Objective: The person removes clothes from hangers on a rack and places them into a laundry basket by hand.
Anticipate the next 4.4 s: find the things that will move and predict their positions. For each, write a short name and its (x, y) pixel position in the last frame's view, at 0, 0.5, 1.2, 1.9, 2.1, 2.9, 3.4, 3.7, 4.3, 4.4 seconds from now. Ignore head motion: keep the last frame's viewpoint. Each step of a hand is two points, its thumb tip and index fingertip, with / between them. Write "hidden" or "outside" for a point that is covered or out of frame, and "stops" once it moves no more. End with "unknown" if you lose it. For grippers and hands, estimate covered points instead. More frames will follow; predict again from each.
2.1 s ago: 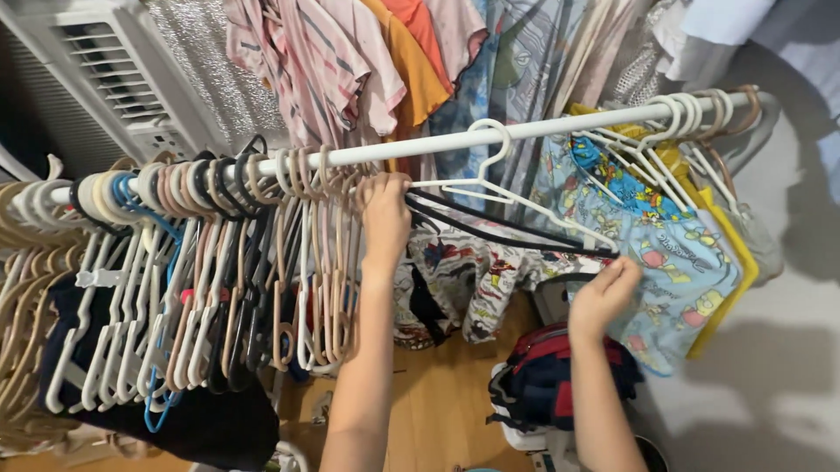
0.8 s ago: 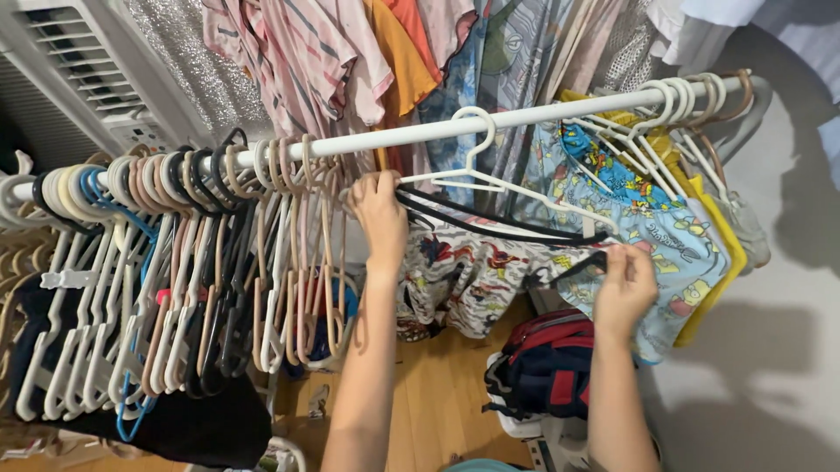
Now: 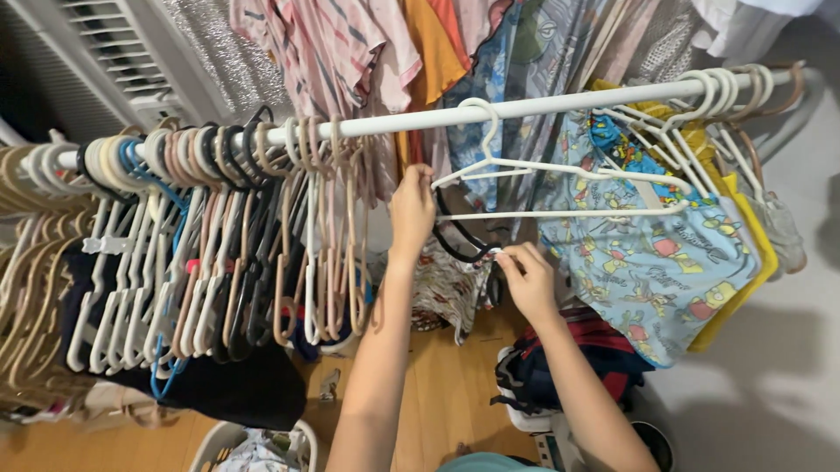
white printed shorts with black waistband: (449, 282) (449, 289) (447, 296) (379, 386) (358, 400) (268, 468) stops
white plastic hanger: (499, 170) (495, 172) (442, 187) (442, 187) (442, 187) (442, 187) (442, 187) (456, 208) (382, 221) (382, 221)
left hand: (426, 175)/(427, 171) (426, 182)/(424, 174) (431, 298)/(420, 279) (326, 448)/(303, 435) outside (311, 450)/(295, 426) (403, 363)/(400, 335) (459, 341)/(460, 315) (522, 270)/(525, 240) (526, 259)/(526, 229)
right hand: (502, 255)/(508, 253) (469, 235)/(474, 219) (443, 273)/(438, 270) (356, 387)/(348, 387) (325, 412)/(319, 413) (349, 401)/(343, 386) (512, 301)/(557, 285) (561, 270)/(564, 253) (568, 271)/(570, 253) (639, 243)/(649, 224)

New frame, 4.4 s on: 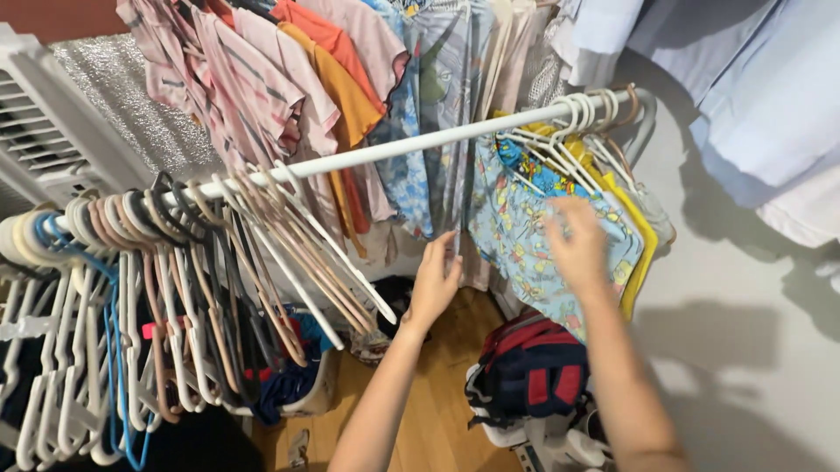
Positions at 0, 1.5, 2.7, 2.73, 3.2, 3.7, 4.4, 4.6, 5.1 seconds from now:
light blue cartoon shorts with bright blue waistband: (545, 243) (503, 243) (461, 237) (461, 239) (451, 284) (416, 322) (380, 354) (413, 461) (314, 471)
white plastic hanger: (554, 144) (461, 182) (457, 175) (457, 175) (446, 183) (413, 185) stops
left hand: (459, 260)/(453, 234) (389, 200)/(383, 191) (377, 166)/(373, 163) (376, 166)/(372, 163) (393, 201)/(393, 203) (346, 281)/(347, 288) (355, 418)/(356, 399) (361, 449)/(363, 440) outside/(324, 462)
right hand: (544, 224)/(547, 207) (499, 194)/(488, 182) (550, 237)/(546, 235) (549, 240)/(544, 238) (495, 255)/(493, 251) (437, 295)/(435, 284) (421, 343)/(408, 336) (421, 376)/(415, 373) outside/(340, 469)

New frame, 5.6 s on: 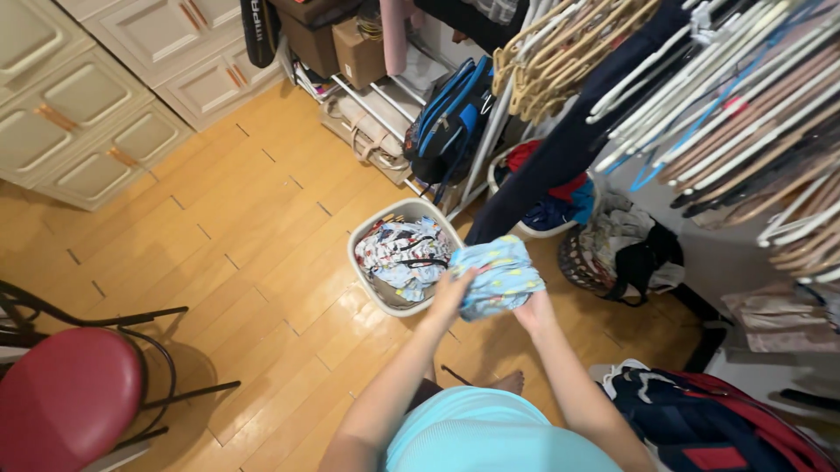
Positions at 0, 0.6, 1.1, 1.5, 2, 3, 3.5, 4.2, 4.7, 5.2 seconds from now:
light blue cartoon shorts with bright blue waistband: (496, 277) (429, 253) (420, 253) stops
pale grey-blue cartoon shorts: outside outside outside outside outside outside outside outside outside (740, 334)
left hand: (478, 270)/(482, 261) (430, 262)/(413, 253) (604, 286)/(614, 277) (753, 322)/(770, 314) (810, 359)/(835, 351) outside outside outside outside (779, 221)/(763, 221)
right hand: (527, 270)/(511, 262) (507, 274)/(507, 257) (668, 306)/(665, 293) outside outside outside outside outside outside outside

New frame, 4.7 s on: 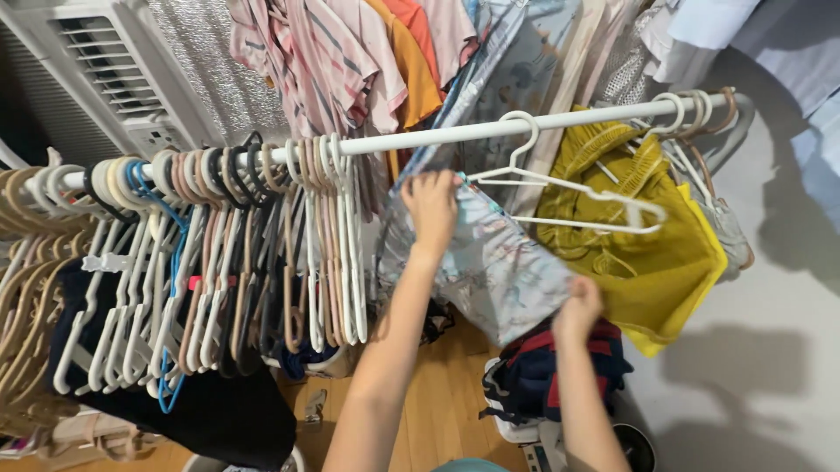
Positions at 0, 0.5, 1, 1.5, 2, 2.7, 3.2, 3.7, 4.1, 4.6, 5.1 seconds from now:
pale grey-blue cartoon shorts: (499, 269) (467, 303) (396, 369) (415, 456) (320, 442) outside outside outside outside outside hidden
mustard yellow shorts: (627, 229) (627, 229) (627, 229) (627, 229) (627, 229) (627, 229) (627, 229) (627, 229) (627, 229) (627, 229) (615, 241)
white plastic hanger: (514, 176) (514, 176) (514, 176) (514, 176) (514, 176) (514, 176) (514, 176) (514, 176) (514, 176) (398, 212) (433, 222)
white plastic hanger: (643, 138) (643, 138) (643, 138) (643, 138) (643, 138) (643, 138) (643, 138) (643, 138) (643, 138) (643, 138) (643, 156)
left hand: (450, 182)/(450, 177) (400, 238)/(400, 240) (336, 361)/(337, 345) (350, 450)/(348, 439) (321, 448)/(324, 439) outside outside (336, 419)/(335, 407) (407, 360)/(407, 346) (458, 322)/(459, 311) (483, 271)/(481, 255)
right hand: (583, 279)/(582, 276) (488, 272)/(490, 271) (430, 328)/(429, 325) (423, 383)/(426, 382) outside/(342, 468) (295, 463)/(280, 471) (306, 460)/(300, 448) (406, 363)/(404, 352) (611, 257)/(654, 249) (475, 266)/(468, 248) (656, 222)/(669, 200)

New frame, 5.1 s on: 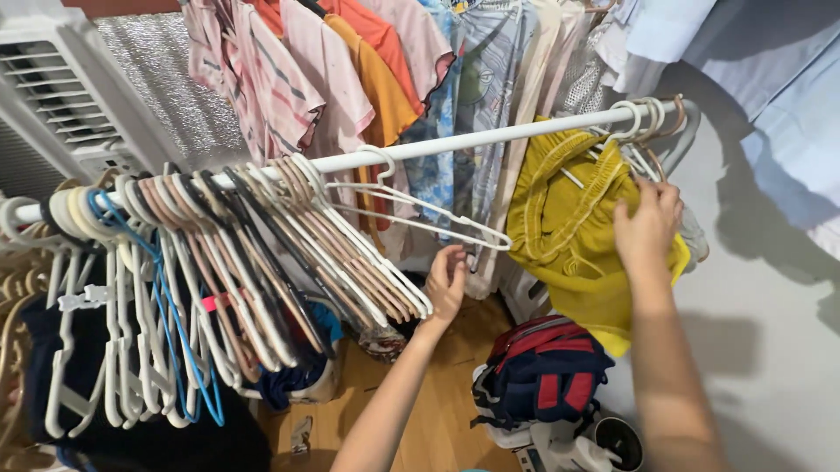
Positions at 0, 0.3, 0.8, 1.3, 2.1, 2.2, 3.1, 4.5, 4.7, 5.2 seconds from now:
mustard yellow shorts: (584, 229) (583, 229) (533, 242) (542, 227) (534, 242) (535, 238) (524, 238) (536, 250) (535, 249) (494, 274)
white plastic hanger: (604, 144) (581, 151) (513, 181) (525, 172) (540, 172) (542, 173) (530, 160) (502, 167) (501, 167) (492, 183)
left hand: (462, 264)/(459, 249) (480, 256)/(474, 238) (469, 209)/(458, 171) (476, 191)/(461, 172) (486, 203)/(468, 179) (492, 206)/(467, 172) (441, 170)/(443, 153) (421, 199)/(424, 185) (421, 200)/(424, 190) (423, 230)/(425, 218)
right hand: (620, 205)/(631, 182) (616, 203)/(618, 185) (563, 207)/(558, 197) (564, 187)/(575, 169) (550, 193)/(570, 177) (542, 195)/(568, 178) (616, 219)/(609, 204) (645, 203)/(631, 182) (645, 188)/(637, 174) (539, 210)/(536, 204)

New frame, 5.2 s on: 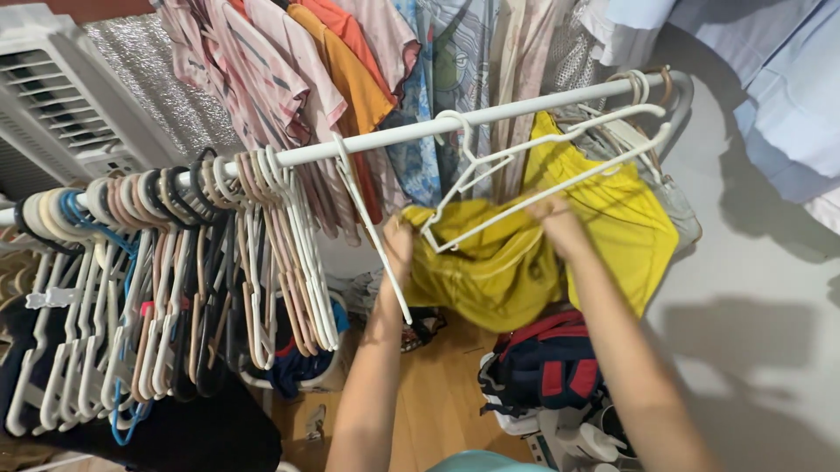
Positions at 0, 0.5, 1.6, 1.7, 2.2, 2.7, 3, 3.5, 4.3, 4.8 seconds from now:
mustard yellow shorts: (483, 269) (433, 367) (343, 425) (326, 441) outside outside outside outside hidden hidden
bright yellow shorts: (617, 223) (617, 223) (617, 223) (617, 223) (617, 223) (617, 223) (617, 223) (617, 223) (617, 223) (612, 242)
white plastic hanger: (479, 164) (479, 164) (479, 164) (479, 164) (479, 164) (479, 164) (479, 164) (474, 195) (353, 241) (353, 241)
left hand: (408, 225)/(411, 212) (355, 331)/(345, 313) (369, 460)/(344, 438) outside/(333, 457) outside outside (320, 440)/(304, 410) (427, 353)/(425, 321) (462, 268)/(458, 238) (465, 250)/(462, 220)
right hand: (528, 203)/(526, 197) (497, 371)/(489, 357) (332, 441)/(332, 439) (316, 462)/(314, 449) outside (323, 429)/(315, 423) (412, 345)/(408, 336) (528, 269)/(530, 251) (513, 264)/(520, 229) (654, 186)/(658, 168)

